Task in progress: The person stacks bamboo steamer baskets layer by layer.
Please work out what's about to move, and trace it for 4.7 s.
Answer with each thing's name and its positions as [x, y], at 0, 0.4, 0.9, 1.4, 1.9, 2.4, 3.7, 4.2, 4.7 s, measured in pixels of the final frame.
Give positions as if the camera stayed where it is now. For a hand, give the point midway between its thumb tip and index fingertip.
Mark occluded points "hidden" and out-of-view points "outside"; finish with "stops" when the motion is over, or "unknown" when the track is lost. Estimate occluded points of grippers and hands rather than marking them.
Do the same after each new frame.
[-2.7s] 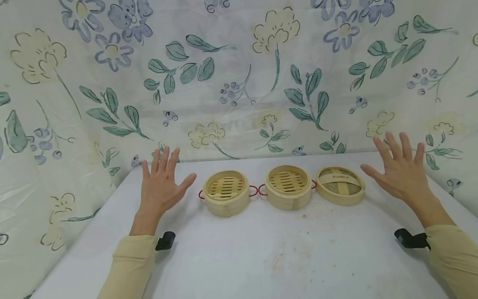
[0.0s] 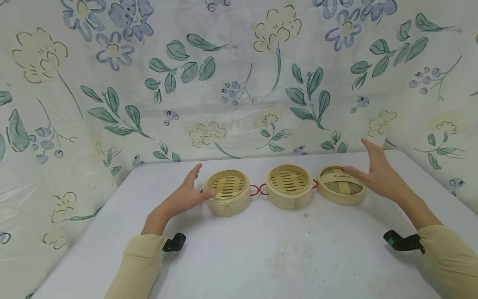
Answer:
right hand: [340, 153] [334, 155] [327, 159] [314, 168] [305, 172] [295, 175] [280, 181] stops

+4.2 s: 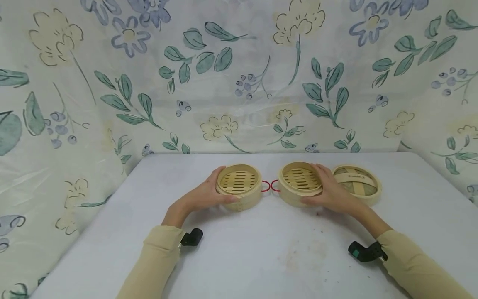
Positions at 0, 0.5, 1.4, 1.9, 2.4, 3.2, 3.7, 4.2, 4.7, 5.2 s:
bamboo steamer basket with red handles: [239, 187] [239, 187] [249, 190] [251, 191] [250, 190] [250, 195] stops
bamboo steamer basket with red handles: [301, 184] [300, 182] [305, 176] [304, 173] [284, 165] [253, 172] [248, 173] stops
left hand: [219, 180] [219, 181] [228, 183] [231, 183] [231, 183] [228, 183] [228, 184] [231, 184] stops
right hand: [292, 180] [292, 178] [296, 173] [296, 169] [275, 161] [246, 166] [241, 168] [239, 169] stops

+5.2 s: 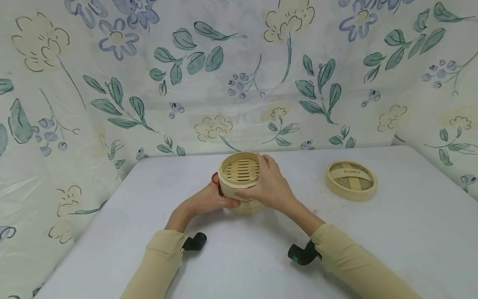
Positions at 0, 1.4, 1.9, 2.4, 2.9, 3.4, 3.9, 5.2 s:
right hand: [234, 171] [246, 172] [258, 169] [272, 169] [288, 171] [312, 170] [324, 173] [329, 176]

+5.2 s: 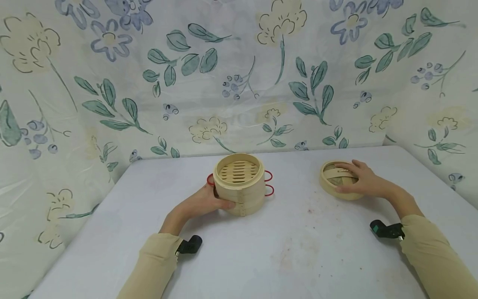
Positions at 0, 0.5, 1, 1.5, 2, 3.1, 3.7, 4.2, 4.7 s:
round woven bamboo steamer lid: [344, 179] [344, 179] [344, 179] [343, 179] [343, 177] [336, 172] [321, 157] [293, 155] [277, 154]
right hand: [323, 176] [324, 176] [327, 178] [327, 178] [328, 174] [319, 168] [306, 155] [279, 152] [264, 150]

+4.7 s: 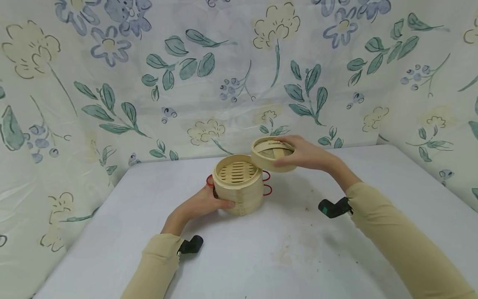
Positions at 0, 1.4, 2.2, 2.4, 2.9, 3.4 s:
round woven bamboo steamer lid: [274, 154] [234, 162] [234, 165] stops
right hand: [261, 151] [220, 160] [220, 164] [221, 164] [221, 164] [230, 166]

